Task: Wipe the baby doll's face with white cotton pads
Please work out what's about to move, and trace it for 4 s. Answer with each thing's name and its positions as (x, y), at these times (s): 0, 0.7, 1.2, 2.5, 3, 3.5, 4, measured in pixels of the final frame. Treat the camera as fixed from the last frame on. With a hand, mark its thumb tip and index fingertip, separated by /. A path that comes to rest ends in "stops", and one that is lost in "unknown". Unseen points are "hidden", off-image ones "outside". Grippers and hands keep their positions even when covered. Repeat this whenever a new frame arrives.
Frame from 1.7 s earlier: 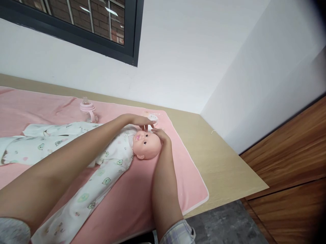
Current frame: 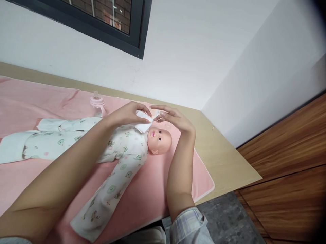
white cotton pad: (145, 122) (145, 134) (144, 132) (149, 133) (149, 131) (146, 134) (144, 134)
left hand: (151, 122)/(151, 118) (152, 135)/(153, 135) (150, 132)/(150, 132) (155, 131)/(156, 133) (154, 130)/(156, 131) (152, 133)/(153, 134) (150, 133)/(151, 134)
right hand: (160, 113)/(151, 109) (158, 124)/(155, 122) (159, 124)/(157, 122) unknown

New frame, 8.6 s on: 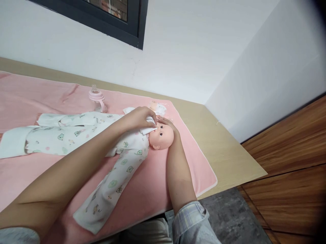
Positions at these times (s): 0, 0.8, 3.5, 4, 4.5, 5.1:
white cotton pad: (149, 127) (149, 126) (155, 119) stops
baby bottle with pink handles: (96, 100) (96, 100) (96, 100) (95, 101) (111, 88) (136, 106)
clear bottle cap: hidden hidden (171, 122) (172, 122) (166, 114) (149, 89)
left hand: (156, 126)/(156, 126) (154, 124)/(156, 123) (110, 103)/(91, 91) (109, 105)/(95, 97) (119, 95)/(111, 77) (143, 113)/(144, 87)
right hand: (158, 120)/(156, 117) (158, 120)/(156, 116) (168, 123)/(172, 117) (170, 120)/(173, 116) unknown

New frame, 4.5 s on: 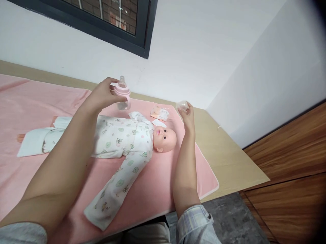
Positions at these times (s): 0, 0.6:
baby bottle with pink handles: (122, 95) (146, 112)
clear bottle cap: (170, 119) (157, 97)
left hand: (128, 101)/(121, 85) (150, 117)/(151, 94)

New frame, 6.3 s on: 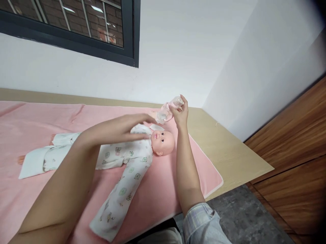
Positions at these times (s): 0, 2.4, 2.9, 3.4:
baby bottle with pink handles: (167, 112) (101, 118) (100, 117) hidden
clear bottle cap: (177, 103) hidden hidden (172, 130)
left hand: (151, 130)/(156, 119) (114, 115)/(92, 120) (114, 119)/(96, 114) (130, 109)/(123, 97)

